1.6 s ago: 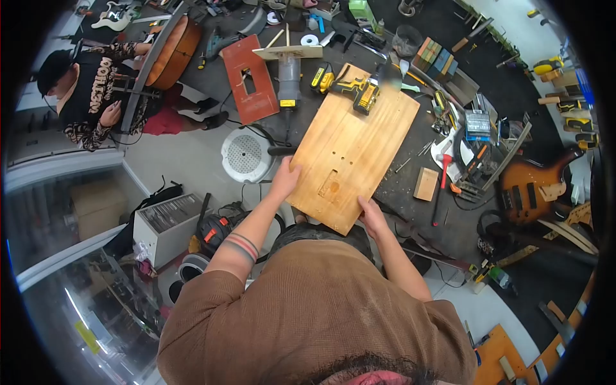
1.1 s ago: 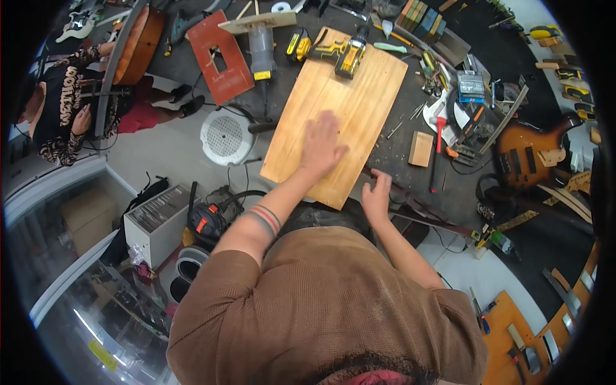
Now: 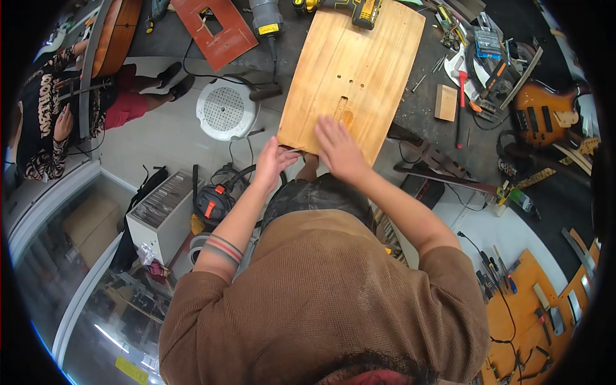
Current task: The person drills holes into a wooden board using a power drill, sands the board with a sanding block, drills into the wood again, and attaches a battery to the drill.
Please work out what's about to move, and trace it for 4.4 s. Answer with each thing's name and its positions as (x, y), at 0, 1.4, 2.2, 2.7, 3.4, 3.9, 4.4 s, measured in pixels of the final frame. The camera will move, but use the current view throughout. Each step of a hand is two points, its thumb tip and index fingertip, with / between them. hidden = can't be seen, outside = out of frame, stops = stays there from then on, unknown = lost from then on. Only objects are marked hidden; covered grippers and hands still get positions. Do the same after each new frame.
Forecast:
light wooden board with holes and a slot: (351, 73) (355, 71) (359, 62) (350, 69) (339, 72) (354, 63) (352, 66)
yellow and black cordless drill: (358, 10) (358, 10) (329, 3) (264, 47) (310, 84) (338, 66) (336, 80)
left hand: (274, 137)/(287, 136) (327, 19)/outside (348, 34)/(343, 20) (276, 71)/(279, 53) (315, 99)/(325, 73) (333, 66)/(351, 39) (340, 93)/(351, 67)
right hand: (319, 153)/(313, 127) (349, 125)/(345, 102) (387, 111)/(400, 95) (384, 128)/(381, 138) (377, 126)/(376, 135) (377, 115)/(385, 101) (360, 104)/(361, 109)

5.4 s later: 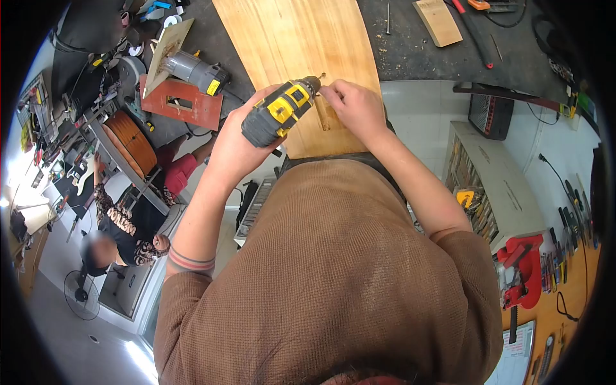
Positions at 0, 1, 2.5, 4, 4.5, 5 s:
light wooden board with holes and a slot: (302, 60) (302, 60) (312, 87) (316, 99) stops
yellow and black cordless drill: (280, 111) (288, 118) (311, 156) (335, 162) stops
left hand: (286, 132)/(285, 91) (293, 127)/(296, 101) (298, 168)/(308, 127) (324, 172)/(329, 137) stops
right hand: (324, 91)/(333, 97) (289, 108)/(291, 94) (375, 139)/(374, 142) (378, 142)/(382, 151) stops

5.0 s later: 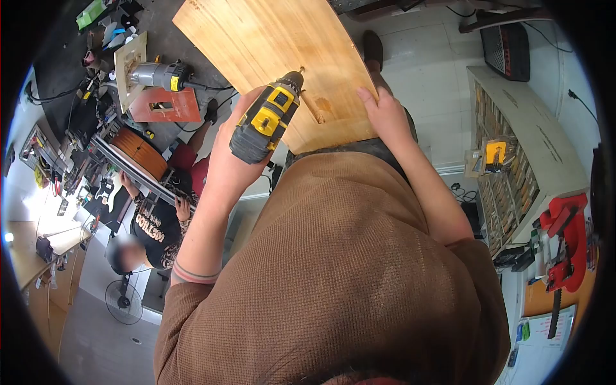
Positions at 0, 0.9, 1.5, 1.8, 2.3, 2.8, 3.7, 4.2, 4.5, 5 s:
right hand: (358, 89)/(371, 100) (358, 89)/(371, 99) (358, 89)/(371, 99) (359, 89)/(373, 100) (358, 89)/(372, 100) (358, 89)/(372, 100) (358, 89)/(371, 100) (358, 89)/(372, 100) (359, 88)/(372, 99) (363, 83)/(379, 83)

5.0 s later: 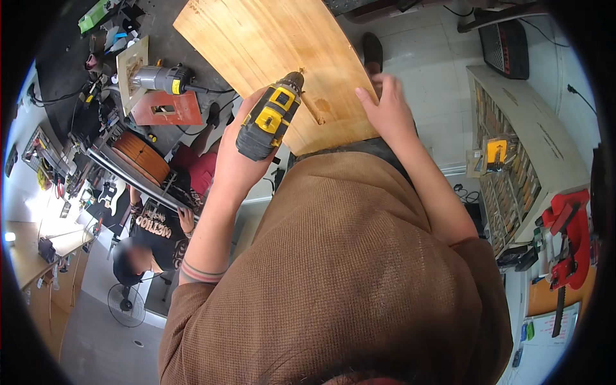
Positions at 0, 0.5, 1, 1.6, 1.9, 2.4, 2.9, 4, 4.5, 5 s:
yellow and black cordless drill: (269, 116) (265, 120) (268, 116) (267, 115) (268, 115) (267, 115) (267, 115) (269, 109) (247, 134) (246, 137)
left hand: (279, 134)/(271, 94) (278, 136)/(269, 93) (278, 134)/(269, 94) (279, 132)/(270, 94) (278, 132)/(270, 94) (277, 132)/(270, 94) (278, 133)/(270, 94) (281, 126)/(273, 102) (266, 148)/(259, 128) (258, 148)/(248, 119)
right hand: (361, 84)/(377, 83) (281, 94)/(297, 89) (357, 62)/(370, 52) (350, 79)/(360, 82) (350, 79)/(361, 83) (350, 79)/(362, 85) (350, 79)/(363, 86) (351, 77)/(364, 83) (352, 77)/(363, 81) (352, 75)/(361, 76)

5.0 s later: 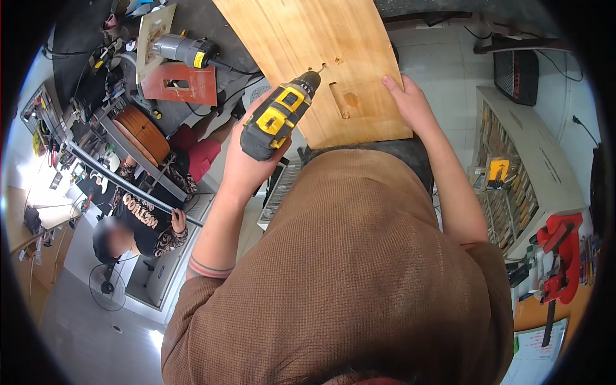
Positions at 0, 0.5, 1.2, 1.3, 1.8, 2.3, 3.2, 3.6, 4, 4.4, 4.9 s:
yellow and black cordless drill: (277, 117) (283, 116) (291, 122) (290, 122) (289, 124) (283, 112) (290, 109) stops
left hand: (288, 131)/(282, 99) (290, 134)/(283, 90) (293, 136)/(286, 93) (292, 136)/(284, 94) (291, 138)/(285, 95) (286, 132)/(279, 97) (296, 127)/(293, 80) (300, 127)/(292, 79) (299, 127)/(294, 87) (300, 121)/(291, 95) (300, 124)/(292, 90)

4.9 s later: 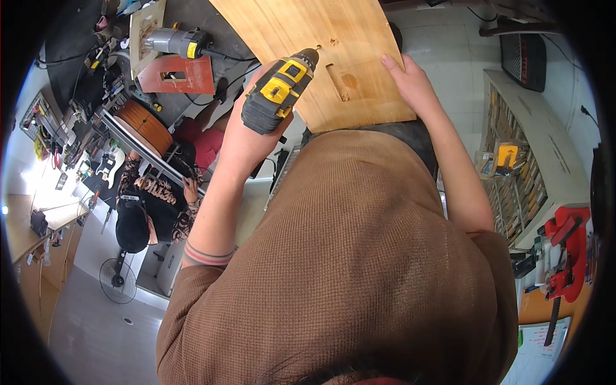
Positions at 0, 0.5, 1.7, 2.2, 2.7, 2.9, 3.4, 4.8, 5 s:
light wooden board with holes and a slot: (315, 40) (314, 40) (314, 39) (313, 38) (313, 37) (312, 37) (302, 3) (177, 249) (177, 249)
yellow and black cordless drill: (279, 90) (281, 92) (281, 91) (281, 91) (282, 88) (254, 103) (198, 171) (249, 294) (260, 245)
left hand: (293, 108)/(283, 73) (289, 113)/(285, 71) (289, 111)/(283, 70) (292, 110)/(284, 71) (294, 109)/(284, 73) (277, 120)/(266, 104) (221, 183)/(183, 146) (253, 286)/(221, 303) (263, 258)/(226, 265)
right hand: (383, 55)/(389, 62) (383, 55)/(390, 62) (382, 55)/(389, 61) (383, 55)/(390, 61) (383, 57)/(389, 62) (382, 57)/(390, 62) (377, 31)/(378, 35) (185, 329)/(195, 316) (203, 212)/(212, 219)

